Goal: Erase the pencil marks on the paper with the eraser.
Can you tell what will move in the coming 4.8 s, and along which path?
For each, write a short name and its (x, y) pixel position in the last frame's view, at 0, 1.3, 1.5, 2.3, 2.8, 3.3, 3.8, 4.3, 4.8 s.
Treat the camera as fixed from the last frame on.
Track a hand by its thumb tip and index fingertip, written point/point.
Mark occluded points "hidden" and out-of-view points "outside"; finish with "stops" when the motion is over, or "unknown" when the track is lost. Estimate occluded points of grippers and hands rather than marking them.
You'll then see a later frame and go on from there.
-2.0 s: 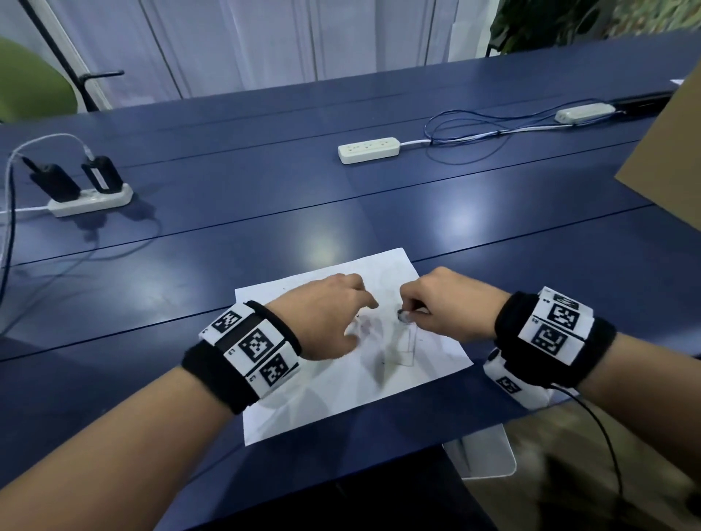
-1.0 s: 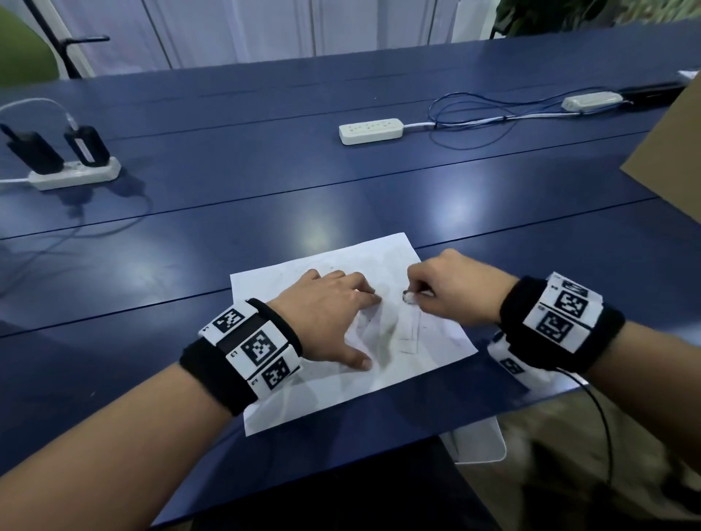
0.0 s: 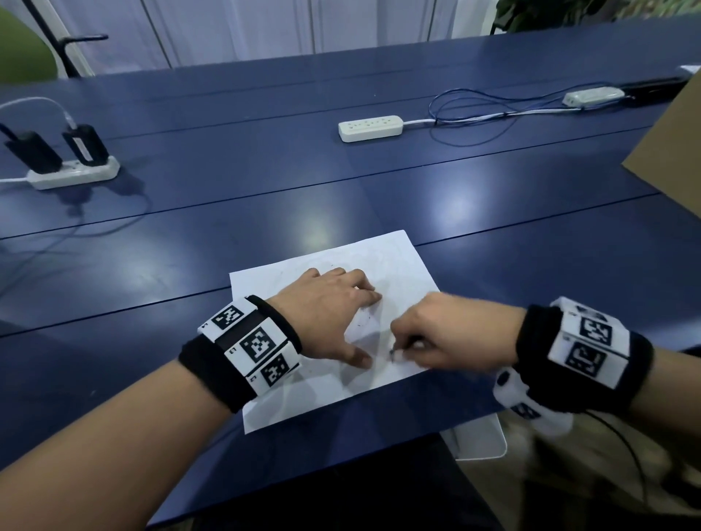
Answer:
small white eraser: (396, 354) (417, 299) (407, 357) (414, 349) (426, 313) (416, 354) (421, 321) (426, 292) (422, 295)
right hand: (405, 351)/(410, 353) (418, 295)/(433, 300) (412, 357)/(424, 358) (420, 346)/(429, 347) (427, 310)/(443, 314) (422, 355)/(432, 355) (423, 318)/(434, 321) (427, 288)/(443, 293) (416, 320)/(430, 322)

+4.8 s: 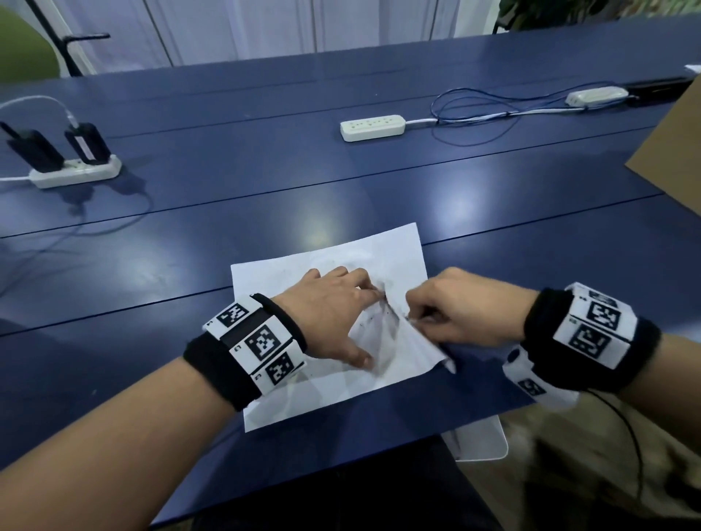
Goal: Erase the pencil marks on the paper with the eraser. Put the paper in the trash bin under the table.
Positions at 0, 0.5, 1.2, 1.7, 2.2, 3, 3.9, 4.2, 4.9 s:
small white eraser: (423, 295) (419, 299) (403, 311) (382, 352) (426, 291) (427, 299) (473, 264) (476, 271) (476, 271)
left hand: (379, 363)/(385, 292) (377, 362)/(392, 291) (378, 363)/(380, 291) (379, 363)/(382, 289) (377, 362)/(385, 291) (376, 365)/(392, 291) (244, 278)/(269, 268) (212, 300)/(237, 295) (253, 324)/(248, 333)
right hand: (417, 321)/(432, 323) (422, 299)/(431, 303) (406, 309)/(416, 313) (397, 346)/(400, 350) (431, 289)/(439, 294) (427, 295)/(439, 299) (479, 263)/(481, 263) (489, 258)/(495, 268) (431, 276)/(440, 284)

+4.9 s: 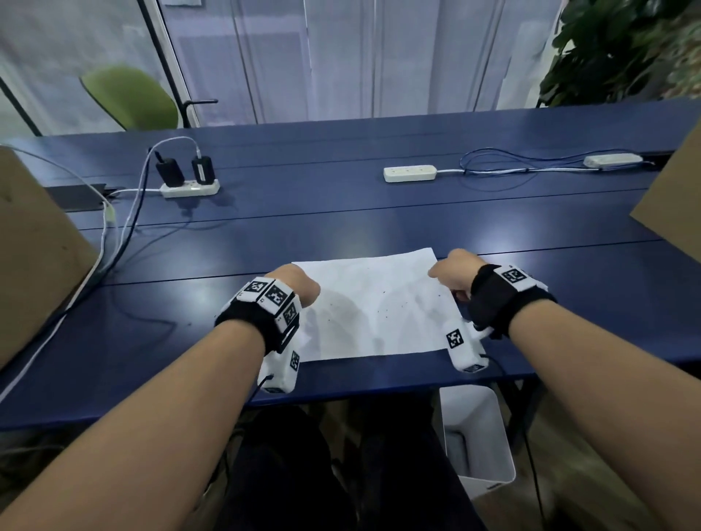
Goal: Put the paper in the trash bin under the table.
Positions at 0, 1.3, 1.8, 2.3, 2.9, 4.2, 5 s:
white sheet of paper: (370, 305) (476, 478) (469, 429) (462, 408) (464, 409) hidden (475, 437)
left hand: (302, 291)/(298, 296) (387, 471)/(376, 472) (417, 416)/(417, 411) (443, 398)/(431, 405) (442, 409)/(436, 404) unknown
right hand: (438, 275)/(443, 281) (566, 447)/(563, 449) unknown

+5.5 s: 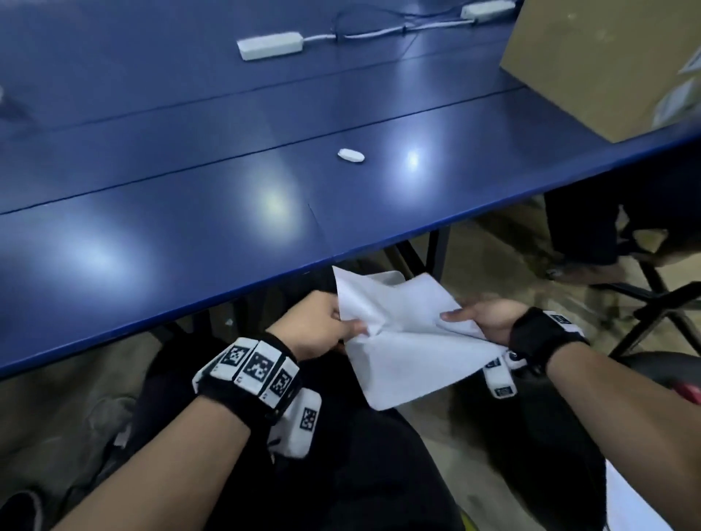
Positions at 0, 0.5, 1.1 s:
white sheet of paper: (411, 337) (256, 195) (213, 201)
left hand: (366, 327)/(363, 333) (140, 213)/(134, 225) (133, 204)/(79, 202)
right hand: (440, 321)/(434, 322) (346, 163)/(357, 174) (279, 166)/(297, 161)

